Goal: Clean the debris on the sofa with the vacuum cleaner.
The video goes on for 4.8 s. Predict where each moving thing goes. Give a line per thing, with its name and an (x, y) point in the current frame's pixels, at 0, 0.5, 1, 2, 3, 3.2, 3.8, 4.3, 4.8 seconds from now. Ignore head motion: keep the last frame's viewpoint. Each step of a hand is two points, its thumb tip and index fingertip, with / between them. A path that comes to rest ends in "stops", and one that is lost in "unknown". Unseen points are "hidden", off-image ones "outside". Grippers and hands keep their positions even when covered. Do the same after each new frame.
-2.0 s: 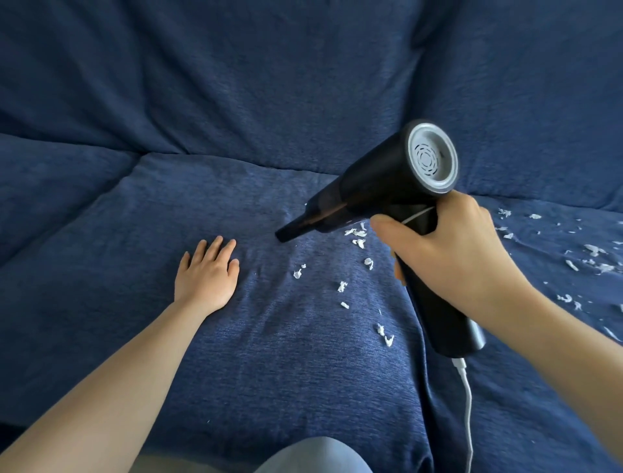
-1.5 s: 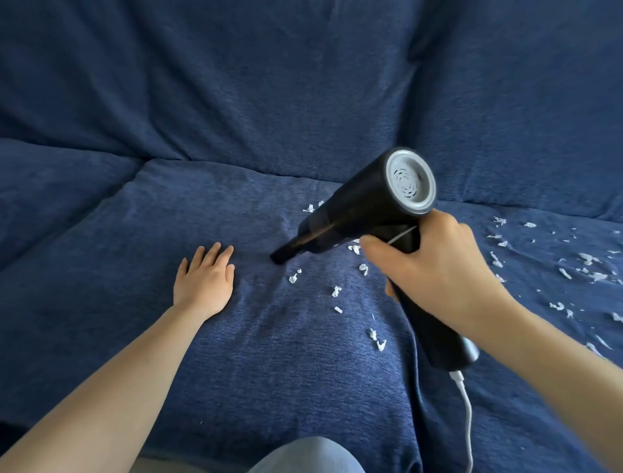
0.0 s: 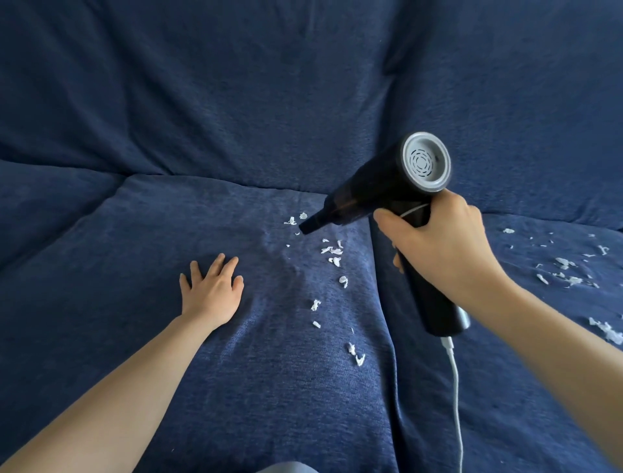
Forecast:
black handheld vacuum cleaner: (398, 196) (353, 179) (383, 178) (378, 202) (386, 211) (413, 199) (446, 215) (478, 237) (505, 263)
left hand: (238, 275)/(233, 254) (260, 260)/(255, 239) (258, 262)/(253, 240) (256, 268)/(251, 246) (253, 270)/(249, 248) (253, 270)/(248, 249) (263, 276)/(259, 258) (272, 298)/(271, 274) (273, 299)/(271, 278)
right hand: (381, 207)/(397, 223) (339, 188)/(353, 195) (370, 186)/(382, 195) (364, 215)/(379, 232) (370, 222)/(389, 232) (399, 209)/(416, 215) (432, 227)/(452, 239) (463, 250)/(485, 262) (487, 278)/(519, 291)

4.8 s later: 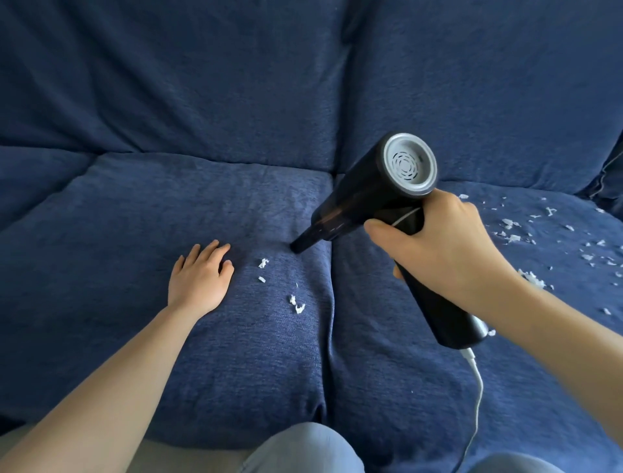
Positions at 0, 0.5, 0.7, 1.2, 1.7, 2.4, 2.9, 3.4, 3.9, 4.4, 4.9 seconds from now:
black handheld vacuum cleaner: (385, 201) (373, 216) (379, 226) (396, 246) (437, 259) (479, 296) (511, 191) (537, 163) (575, 165) (556, 155) (561, 154)
left hand: (226, 260)/(226, 242) (231, 264)/(232, 248) (230, 265)/(232, 248) (234, 270)/(231, 252) (254, 274)/(238, 254) (256, 273)/(244, 254) (296, 260)/(287, 238) (332, 250)/(322, 232) (410, 254)/(396, 238) (405, 252)/(392, 237) (401, 249)/(388, 232)
right hand: (371, 215)/(395, 225) (357, 234)/(387, 244) (366, 247)/(391, 253) (380, 274)/(411, 274) (420, 277)/(457, 287) (461, 336)/(491, 343) (492, 204)/(521, 216) (519, 176)/(544, 182) (560, 177)/(578, 185) (545, 163)/(554, 169) (550, 161)/(559, 164)

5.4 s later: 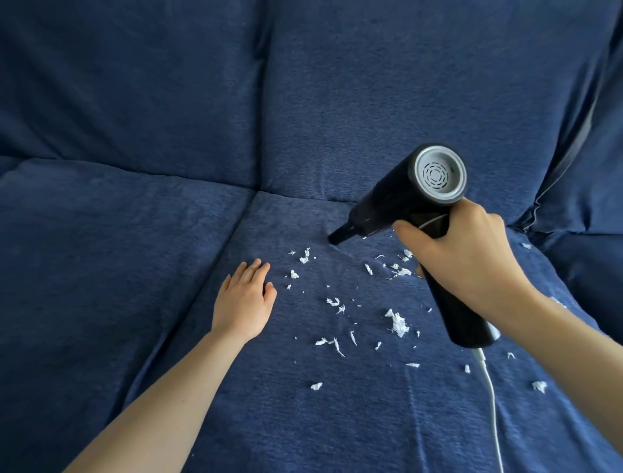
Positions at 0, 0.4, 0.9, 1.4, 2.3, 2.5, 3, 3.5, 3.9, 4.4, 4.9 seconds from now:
black handheld vacuum cleaner: (414, 206) (415, 215) (380, 218) (392, 220) (374, 230) (389, 238) (408, 257) (446, 266) (473, 280) (522, 321) (493, 361)
left hand: (268, 282)/(264, 261) (267, 282)/(263, 260) (267, 284)/(263, 262) (269, 284)/(262, 261) (273, 294)/(266, 266) (275, 299)/(268, 270) (274, 303)/(267, 274) (274, 304)/(267, 274) (272, 305)/(264, 277) (274, 320)/(263, 289) (274, 329)/(265, 297)
right hand: (399, 218)/(420, 231) (395, 229)/(419, 240) (362, 232)/(385, 236) (375, 233)/(398, 244) (357, 243)/(384, 252) (370, 252)/(402, 270) (390, 277)/(423, 293) (424, 282)/(464, 299) (451, 299)/(489, 316) (498, 347)/(534, 360) (458, 392)/(510, 433)

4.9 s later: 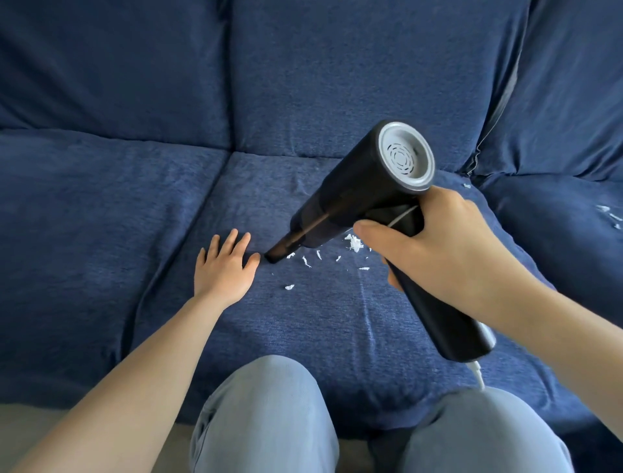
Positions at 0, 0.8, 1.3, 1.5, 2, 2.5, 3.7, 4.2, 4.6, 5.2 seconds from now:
black handheld vacuum cleaner: (376, 198) (437, 189) (460, 217) (447, 212) (480, 193) (521, 197) (421, 144) (414, 142) (425, 126) (427, 127)
left hand: (255, 253)/(246, 231) (258, 254)/(247, 233) (256, 258)/(251, 238) (256, 258)/(251, 238) (260, 256)/(252, 237) (293, 251)/(284, 230) (308, 226)/(297, 208) (305, 227)/(296, 210) stops
right hand: (359, 221)/(385, 236) (426, 217)/(443, 229) (454, 251)/(469, 255) (440, 241)/(453, 245) (469, 219)/(487, 227) (508, 222)/(530, 236) (409, 154)/(421, 162) (404, 153)/(418, 164) (413, 135)/(424, 143) (416, 135)/(426, 139)

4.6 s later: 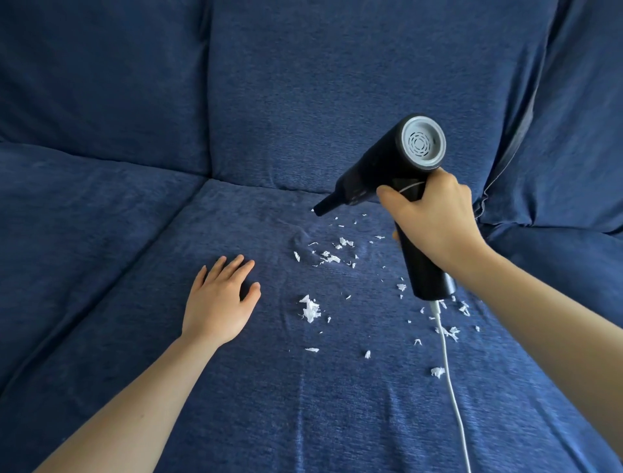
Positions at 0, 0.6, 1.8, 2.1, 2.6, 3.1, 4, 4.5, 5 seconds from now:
black handheld vacuum cleaner: (398, 173) (404, 174) (411, 183) (430, 193) (421, 209) (423, 220) (462, 227) (492, 227) (483, 269)
left hand: (254, 280)/(250, 257) (253, 281)/(248, 259) (254, 281)/(250, 258) (253, 281)/(250, 258) (250, 284)/(248, 261) (250, 285)/(246, 262) (250, 285)/(247, 263) (272, 297)/(263, 270) (275, 312)/(268, 285)
right hand: (382, 183)/(398, 194) (388, 182)/(404, 187) (394, 195)/(414, 199) (415, 206)/(438, 218) (405, 220)/(434, 234) (406, 234)/(435, 253) (441, 239)/(462, 258) (472, 240)/(487, 251) (460, 285)/(485, 301)

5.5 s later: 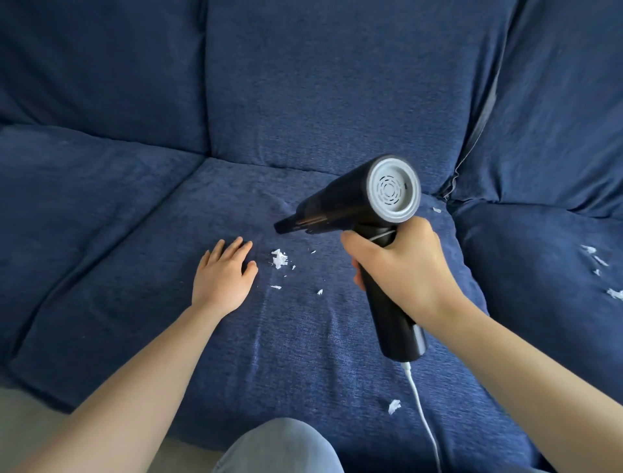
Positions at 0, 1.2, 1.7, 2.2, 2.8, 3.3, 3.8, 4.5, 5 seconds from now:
black handheld vacuum cleaner: (364, 218) (386, 249) (406, 246) (424, 254) (421, 272) (457, 279) (502, 283) (414, 201) (393, 171)
left hand: (250, 260)/(247, 240) (243, 265)/(243, 245) (243, 266)/(244, 245) (243, 265)/(243, 245) (241, 265)/(244, 244) (243, 265)/(243, 245) (255, 262)/(252, 244) (291, 243)/(287, 225) (284, 229)/(282, 215)
right hand: (351, 236)/(368, 260) (367, 268)/(387, 296) (386, 266)/(404, 298) (399, 273)/(421, 307) (395, 295)/(421, 331) (433, 299)/(466, 337) (475, 307)/(509, 347) (402, 213)/(413, 241) (383, 181)/(391, 203)

